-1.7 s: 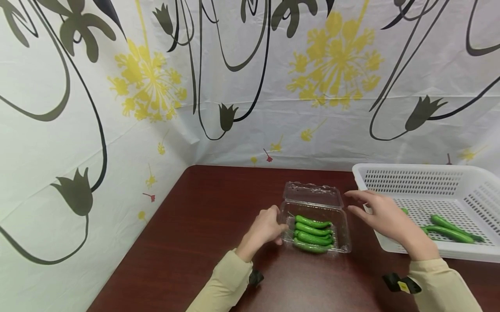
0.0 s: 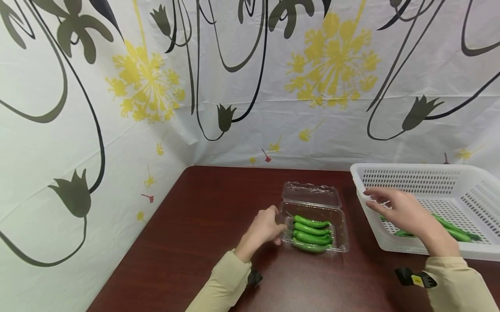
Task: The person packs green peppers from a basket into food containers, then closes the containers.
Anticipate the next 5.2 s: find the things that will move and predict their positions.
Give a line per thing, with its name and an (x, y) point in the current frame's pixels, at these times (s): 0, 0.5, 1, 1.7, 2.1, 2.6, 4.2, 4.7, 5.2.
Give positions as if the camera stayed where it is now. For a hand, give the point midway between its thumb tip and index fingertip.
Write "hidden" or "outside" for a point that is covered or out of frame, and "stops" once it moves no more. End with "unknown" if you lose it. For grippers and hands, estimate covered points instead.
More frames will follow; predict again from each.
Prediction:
right hand: (370, 199) (378, 199) (386, 199) (396, 205) (400, 210) (401, 217) (402, 226) (404, 228) unknown

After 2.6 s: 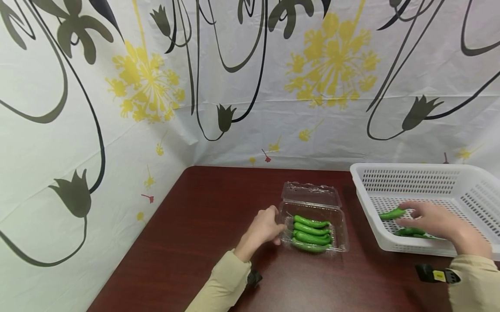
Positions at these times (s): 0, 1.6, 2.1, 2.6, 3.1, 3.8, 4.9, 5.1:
green pepper: (411, 231) (399, 229) (399, 229) (399, 230) (400, 230) (397, 212) (397, 201) (395, 199)
right hand: (401, 216) (402, 226) (404, 228) unknown

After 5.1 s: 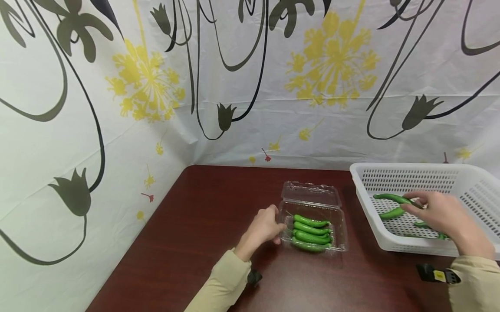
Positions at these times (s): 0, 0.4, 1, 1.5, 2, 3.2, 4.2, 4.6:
green pepper: (395, 198) (394, 197) (391, 193) (386, 191) (379, 192) (363, 191) (345, 194) (340, 196)
right hand: (405, 202) (404, 201) (401, 197) (395, 196) (389, 197) (375, 197) (357, 199) (353, 200)

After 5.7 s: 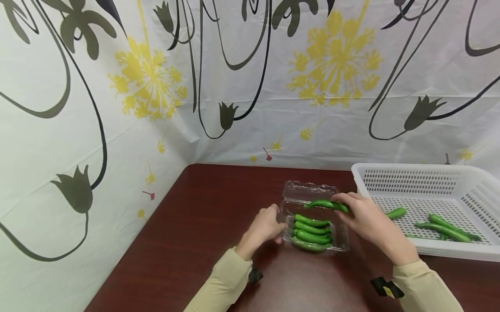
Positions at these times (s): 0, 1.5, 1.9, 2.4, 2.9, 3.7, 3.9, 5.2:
green pepper: (327, 205) (313, 217) (310, 221) stops
right hand: (338, 206) (324, 218) (321, 222) (320, 225) (320, 226) (320, 227) (319, 226) (321, 222)

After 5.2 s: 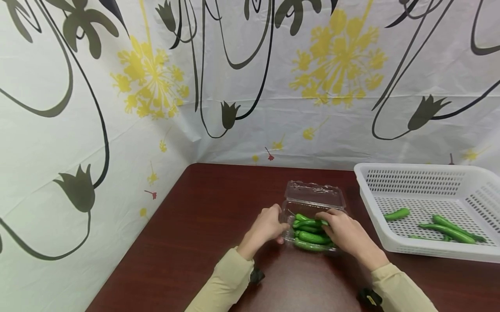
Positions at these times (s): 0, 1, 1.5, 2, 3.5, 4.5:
right hand: (323, 222) (329, 214) (335, 209) (340, 205) (367, 195) (384, 193)

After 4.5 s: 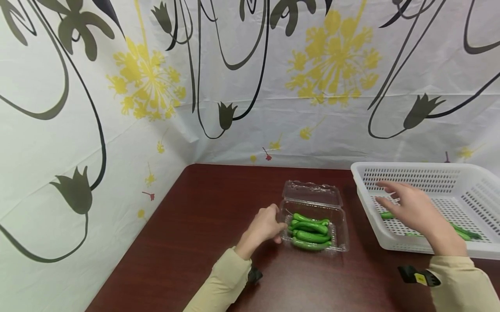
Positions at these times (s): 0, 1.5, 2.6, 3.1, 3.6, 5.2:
right hand: (380, 191) (395, 200) (405, 208) (405, 214) (402, 220) unknown

